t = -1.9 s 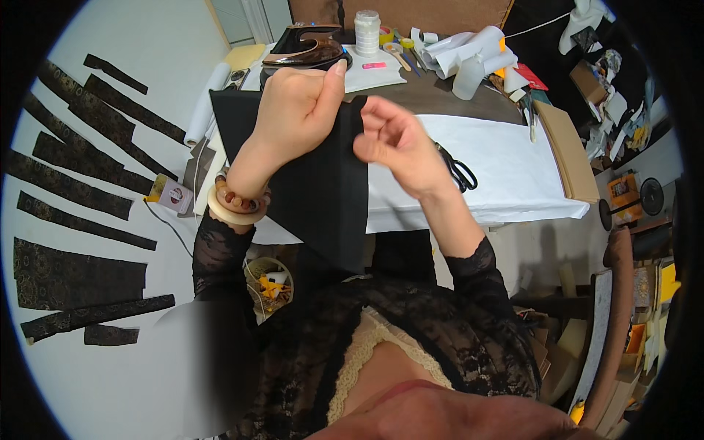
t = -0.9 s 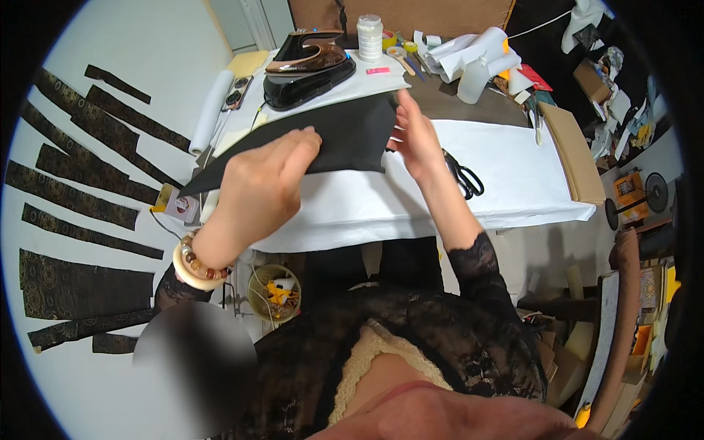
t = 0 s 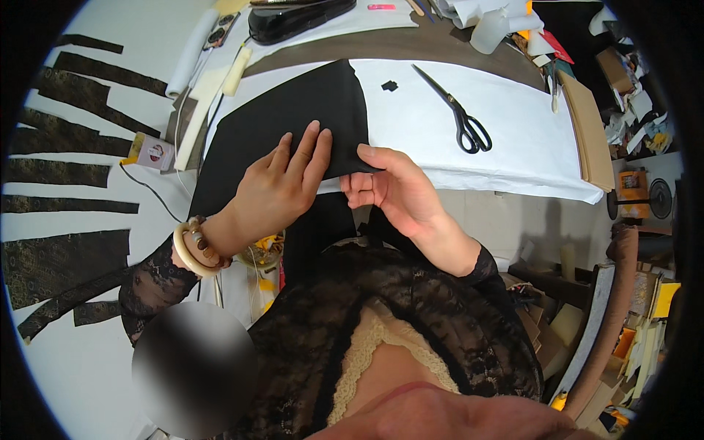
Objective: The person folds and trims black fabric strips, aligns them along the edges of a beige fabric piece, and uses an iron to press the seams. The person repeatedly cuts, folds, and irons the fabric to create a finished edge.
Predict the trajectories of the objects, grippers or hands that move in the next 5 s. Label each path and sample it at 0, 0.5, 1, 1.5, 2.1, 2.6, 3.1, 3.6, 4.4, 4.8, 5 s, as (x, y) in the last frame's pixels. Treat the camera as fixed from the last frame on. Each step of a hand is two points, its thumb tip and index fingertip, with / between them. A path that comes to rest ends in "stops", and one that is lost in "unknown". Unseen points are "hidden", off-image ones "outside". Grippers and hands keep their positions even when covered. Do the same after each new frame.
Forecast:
black fabric-covered board: (288, 121) (287, 150) (300, 148) (297, 152) (301, 154) (307, 159) (309, 154) stops
left hand: (306, 167)/(324, 133) (351, 244)/(344, 223) (334, 172)/(342, 193) (346, 179)/(348, 208) (334, 187)/(334, 232) (338, 190)/(345, 229) (346, 188)/(344, 237) (345, 190)/(349, 232) (346, 195)/(352, 233) (341, 197)/(349, 236) (342, 204)/(347, 244)
right hand: (369, 143)/(356, 169) (375, 164)/(369, 172) (392, 170)/(373, 206) (372, 188)/(371, 213) (375, 207)/(371, 227) (371, 211)/(369, 229) (388, 206)/(374, 231) (375, 202)/(354, 200) (361, 190)/(353, 187) (354, 187)/(347, 183) (364, 152)/(354, 158)

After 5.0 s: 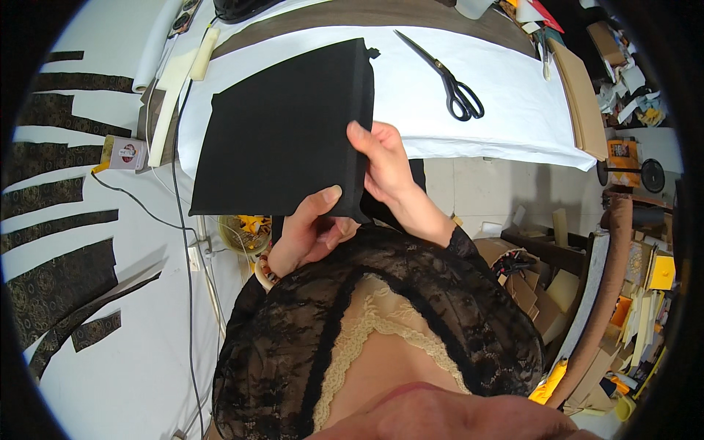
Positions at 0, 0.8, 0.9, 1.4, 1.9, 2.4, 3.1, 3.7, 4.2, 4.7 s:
black fabric-covered board: (286, 132) (289, 134) (291, 133) (290, 134) (294, 134) (290, 131) (290, 134) (295, 133) (303, 131) (296, 127)
left hand: (329, 186)/(338, 229) (315, 200)/(321, 246) (316, 199)/(320, 247) (308, 208)/(312, 252) (310, 215)/(314, 258) (303, 208)/(313, 252) (321, 204)/(328, 243) (333, 197)/(346, 221) (337, 199)/(341, 237) (325, 202)/(319, 245)
right hand: (349, 127)/(338, 134) (354, 73)/(339, 77) (360, 62)/(344, 67) (362, 38)/(343, 47) (380, 49)/(362, 59) (363, 39)/(345, 50) (358, 71)/(342, 66) (350, 175)/(330, 143) (363, 136)/(356, 120) (360, 87)/(368, 36)

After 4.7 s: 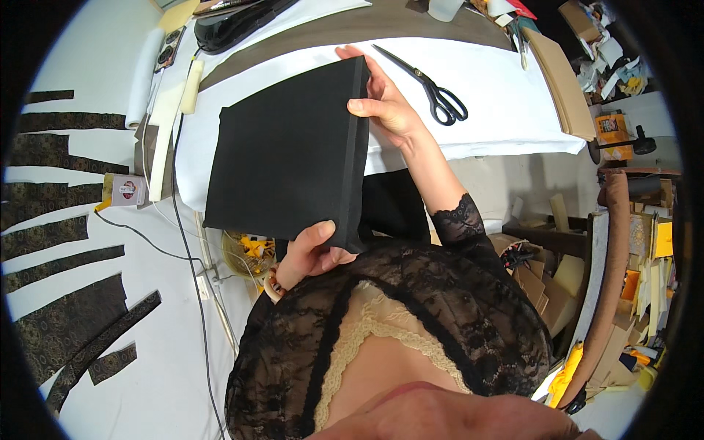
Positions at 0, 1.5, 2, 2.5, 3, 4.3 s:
black fabric-covered board: (288, 154) (246, 106) (283, 92) (282, 87) (288, 90) (276, 100)
left hand: (323, 223)/(323, 264) (365, 125)/(363, 93) (389, 107)/(397, 86) (388, 100)/(407, 82) (400, 100)/(406, 85) (399, 52)/(408, 33)
right hand: (344, 108)/(346, 55) (368, 117)/(362, 98) (394, 131)/(432, 115) (424, 113)/(436, 114) (412, 121)/(444, 86) (423, 47)/(417, 42)

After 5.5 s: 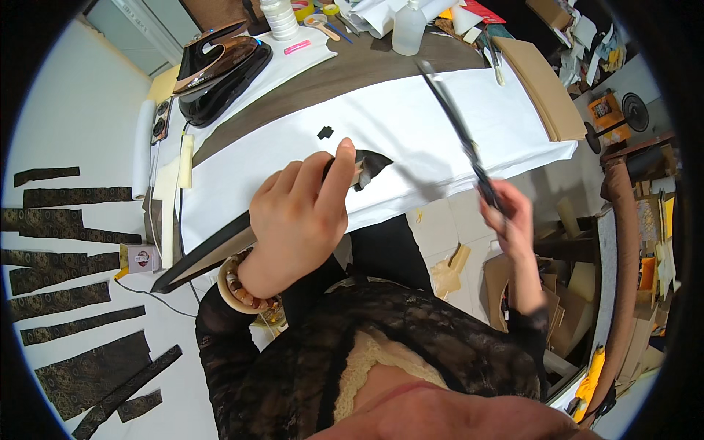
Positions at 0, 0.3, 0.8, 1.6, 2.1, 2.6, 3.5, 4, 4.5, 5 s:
black fabric-covered board: (244, 229) (260, 233) (266, 239) (277, 226) (277, 226) (279, 225) (285, 223) (280, 225) (252, 212) (236, 190)
black tailor's scissors: (471, 152) (487, 255) (479, 257) (488, 253) (492, 256) (497, 251) (508, 259) (506, 260) (456, 128) (431, 107)
left hand: (341, 170)/(345, 143) (352, 179)/(356, 162) (351, 189)/(363, 176) (368, 189)/(374, 180) (368, 183)/(373, 178) (371, 183)/(374, 182) (375, 191)/(376, 185) (374, 190)/(374, 188) (345, 161)/(354, 148) (320, 136)/(330, 119)
right hand: (486, 206)/(477, 187) (531, 312)/(506, 277) (515, 320)/(501, 277) (523, 318)/(514, 279) (524, 321)/(516, 278) (529, 321)/(524, 278) (537, 336)/(538, 293) (531, 332)/(535, 293) (469, 173)/(477, 153) (393, 137)/(398, 119)

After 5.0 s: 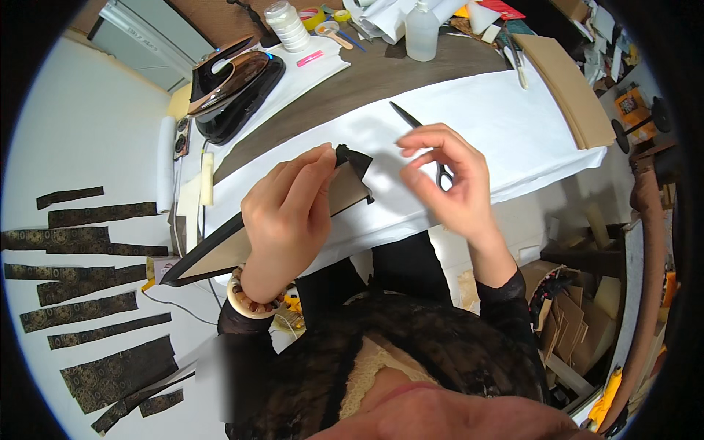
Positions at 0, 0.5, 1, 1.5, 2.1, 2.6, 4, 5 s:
black fabric-covered board: (240, 233) (241, 230) (236, 223) (237, 224) (235, 224) (232, 229) (263, 237) (261, 237)
left hand: (322, 172)/(328, 157) (320, 175)/(328, 158) (318, 169)/(332, 146) (320, 175)/(327, 152) (322, 170)/(319, 157) (320, 178)/(321, 153) (346, 202)/(347, 165) (344, 200)/(346, 162)
right hand: (400, 166)/(406, 146) (348, 143)/(341, 149) (368, 143)/(369, 132) (354, 180)/(349, 158) (351, 159)/(355, 147) (357, 175)/(363, 161) (378, 188)/(381, 177) (375, 188)/(382, 174)

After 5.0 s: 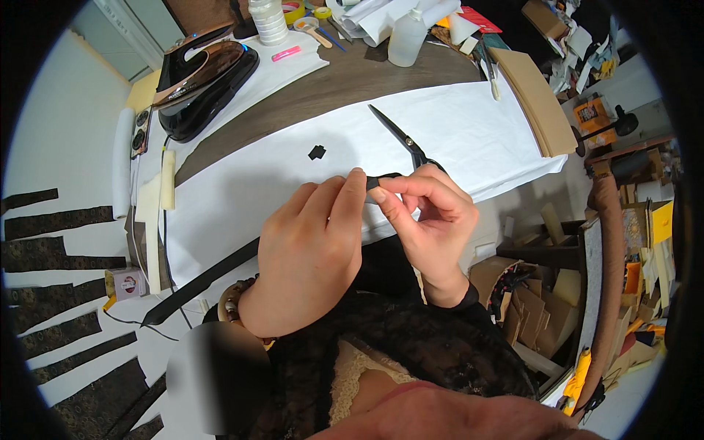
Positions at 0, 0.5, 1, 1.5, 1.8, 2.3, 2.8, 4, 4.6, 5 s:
black fabric-covered board: (255, 250) (246, 249) (235, 247) (184, 267) (191, 300) (174, 322) (130, 294) (163, 313) (148, 320) (154, 309)
black and copper cordless iron: (198, 68) (198, 68) (198, 68) (198, 68) (198, 68) (198, 68) (198, 69) (425, 187) (386, 166) (328, 156)
left hand: (347, 208)/(356, 169) (347, 199)/(352, 170) (344, 183)/(328, 178) (333, 246)/(291, 242) (347, 281)/(295, 282) (278, 261)/(234, 271) (194, 215)/(164, 235) (256, 280)/(224, 282) (231, 259)/(195, 273) (230, 227)/(191, 238)
right hand: (377, 196)/(388, 182) (374, 192)/(385, 183) (408, 127)/(384, 127) (375, 228)/(367, 220) (373, 298)/(387, 271) (291, 159)/(284, 172) (189, 67)/(179, 48) (489, 270)/(495, 145) (460, 213)/(446, 109) (378, 180)/(377, 117)

